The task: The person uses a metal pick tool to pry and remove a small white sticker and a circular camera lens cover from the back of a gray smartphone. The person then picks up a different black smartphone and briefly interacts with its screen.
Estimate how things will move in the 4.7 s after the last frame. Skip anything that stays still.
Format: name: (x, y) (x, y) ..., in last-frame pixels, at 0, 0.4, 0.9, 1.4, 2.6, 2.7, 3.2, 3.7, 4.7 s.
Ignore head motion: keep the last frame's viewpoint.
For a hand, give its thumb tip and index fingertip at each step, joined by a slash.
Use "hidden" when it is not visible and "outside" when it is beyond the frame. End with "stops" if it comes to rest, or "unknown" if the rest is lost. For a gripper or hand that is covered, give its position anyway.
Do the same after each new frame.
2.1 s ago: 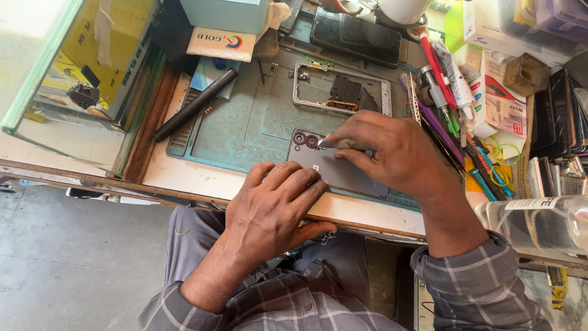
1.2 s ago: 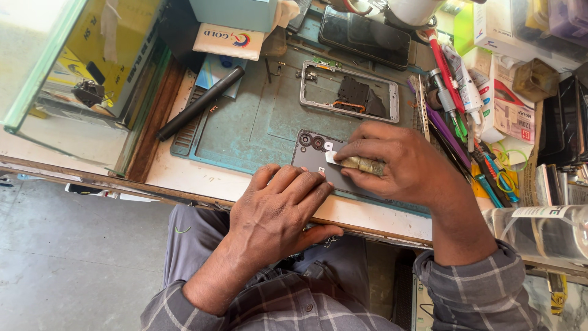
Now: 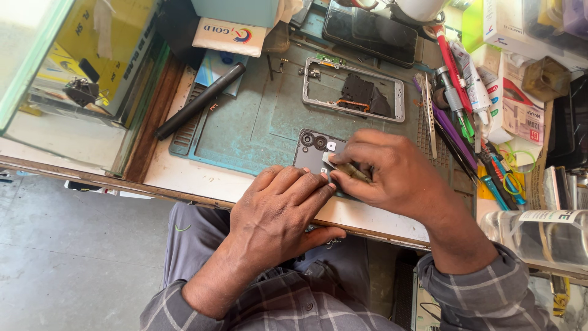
small blade with taped handle: (351, 170) (350, 169) (348, 169) (349, 171) (347, 172) (347, 172) (348, 172) (368, 166) (406, 134)
left hand: (340, 235)/(330, 181) (341, 235)/(327, 183) (341, 234)/(328, 183) (340, 235)/(328, 183) (340, 237)/(327, 181) (340, 237)/(326, 181) (340, 238)/(325, 182) (341, 204)/(326, 172) (328, 175)/(323, 167)
right hand: (337, 179)/(333, 160) (335, 177)/(333, 160) (336, 176)/(336, 159) (333, 173)/(337, 160) (330, 173)/(338, 161) (330, 174)/(337, 161) (330, 173)/(338, 163) (353, 172)/(358, 152) (424, 120)/(443, 114)

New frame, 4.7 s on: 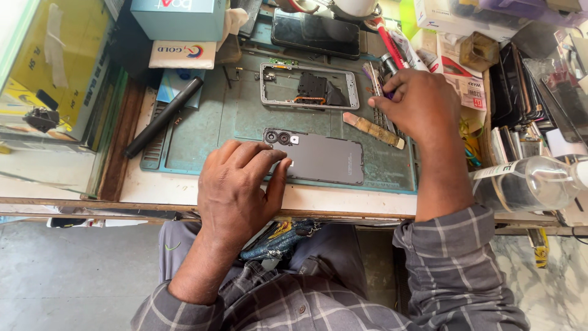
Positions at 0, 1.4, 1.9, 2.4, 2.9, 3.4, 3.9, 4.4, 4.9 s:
metal tweezers: (378, 92) (315, 135) (315, 133) (316, 134) (321, 132) (319, 131) (311, 121) stops
left hand: (287, 163)/(281, 157) (282, 178)/(270, 153) (283, 177)/(270, 156) stops
right hand: (372, 104)/(388, 96) (315, 147)/(310, 136) (314, 145)/(311, 138) (312, 144)/(312, 136) (312, 143)/(310, 133) (310, 144)/(307, 130) (307, 135)/(304, 124) (302, 132)/(302, 126) (306, 136)/(301, 121)

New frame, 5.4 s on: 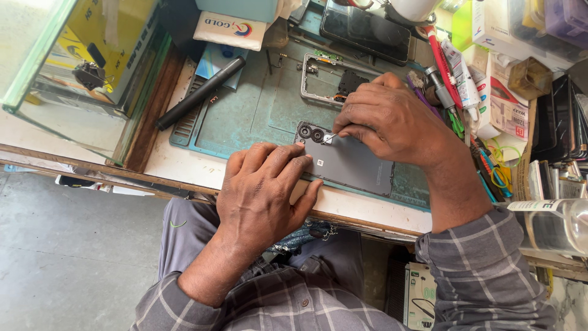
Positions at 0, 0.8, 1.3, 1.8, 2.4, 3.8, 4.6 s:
metal tweezers: (356, 127) (359, 133) (359, 134) (361, 135) (361, 137) (357, 141) (335, 152)
left hand: (317, 183)/(304, 159) (318, 184)/(305, 160) (318, 184)/(306, 160) (318, 184)/(305, 159) (317, 184)/(304, 160) (317, 183)/(304, 158) (291, 183)/(283, 176)
right hand: (342, 136)/(341, 131) (342, 140)/(337, 132) (341, 142)/(340, 131) (341, 145)/(340, 134) (342, 146)/(342, 135) (342, 146)/(339, 133) (320, 172)/(312, 156)

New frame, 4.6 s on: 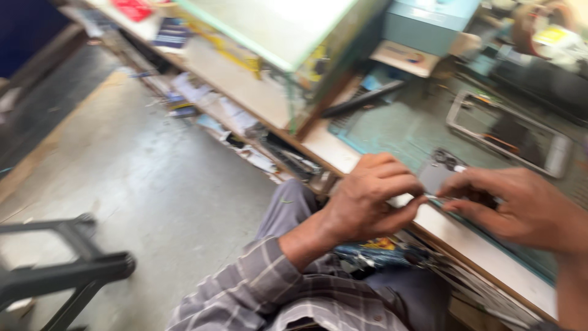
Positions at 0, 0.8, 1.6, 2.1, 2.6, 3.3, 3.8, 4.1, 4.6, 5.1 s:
metal tweezers: (469, 197) hidden (485, 151) (529, 192) (528, 194) (521, 189) (530, 189) stops
left hand: (422, 204)/(418, 195) (351, 193)/(339, 192) (389, 282)/(380, 263) (461, 238)/(459, 212) (457, 260)/(465, 205) stops
right hand: (445, 210)/(441, 193) (450, 192)/(444, 183) (467, 160)/(469, 144) (515, 194)/(508, 175) (516, 198)/(506, 181) (508, 192)/(511, 182) (513, 191)/(516, 178) (517, 194)/(512, 182) (512, 189)/(513, 177) (514, 193)/(514, 179)

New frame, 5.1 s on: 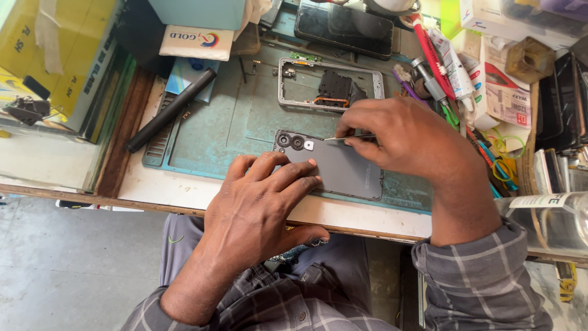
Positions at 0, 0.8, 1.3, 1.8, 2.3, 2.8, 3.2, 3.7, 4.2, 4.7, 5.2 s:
gray smartphone back panel: (327, 165) (327, 165) (327, 165) (327, 165) (327, 165) (327, 165) (327, 165) (307, 143) (293, 141) (285, 165) (283, 170)
metal tweezers: (360, 138) (357, 136) (358, 138) (357, 137) (357, 132) (359, 131) (361, 125) (370, 119) (359, 119) (348, 132) (344, 137)
left hand: (324, 241)/(314, 181) (322, 240)/(315, 181) (323, 242)/(314, 180) (323, 241)/(315, 181) (329, 239)/(313, 184) (326, 236)/(314, 184) (314, 186)/(266, 121) (271, 147)/(258, 126) (249, 108)/(247, 101) (273, 138)/(271, 143) (271, 141)/(270, 149)
right hand: (349, 146)/(345, 131) (344, 143)/(342, 130) (345, 145)/(343, 132) (344, 143)/(343, 131) (348, 143)/(342, 130) (345, 141)/(342, 130) (348, 134)/(346, 124) (349, 128)/(347, 119) (343, 123)/(342, 113) (332, 142)/(330, 126) (331, 151)/(328, 135)

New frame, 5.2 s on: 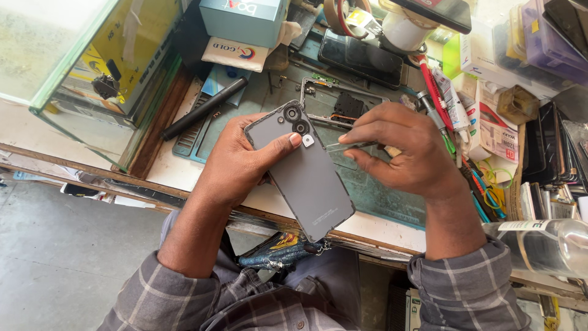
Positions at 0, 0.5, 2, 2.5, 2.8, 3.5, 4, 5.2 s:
gray smartphone back panel: (300, 171) (298, 173) (299, 182) (300, 182) (299, 183) (300, 183) (300, 185) (301, 178)
metal tweezers: (361, 143) (359, 146) (357, 152) (359, 153) (357, 155) (359, 154) (358, 153) (361, 146)
left hand: (298, 138)/(295, 147) (300, 140)/(294, 147) (304, 144)/(301, 149) (304, 143)/(300, 150) (305, 144)/(302, 149) (306, 146)/(302, 152) (307, 148)/(301, 153) (313, 150)/(313, 146)
right hand: (347, 156)/(348, 140) (343, 157)/(341, 143) (338, 163)/(341, 151) (340, 161)/(341, 150) (339, 167)/(341, 154) (340, 162)/(338, 148) (338, 161)/(338, 150) (338, 158)/(338, 144)

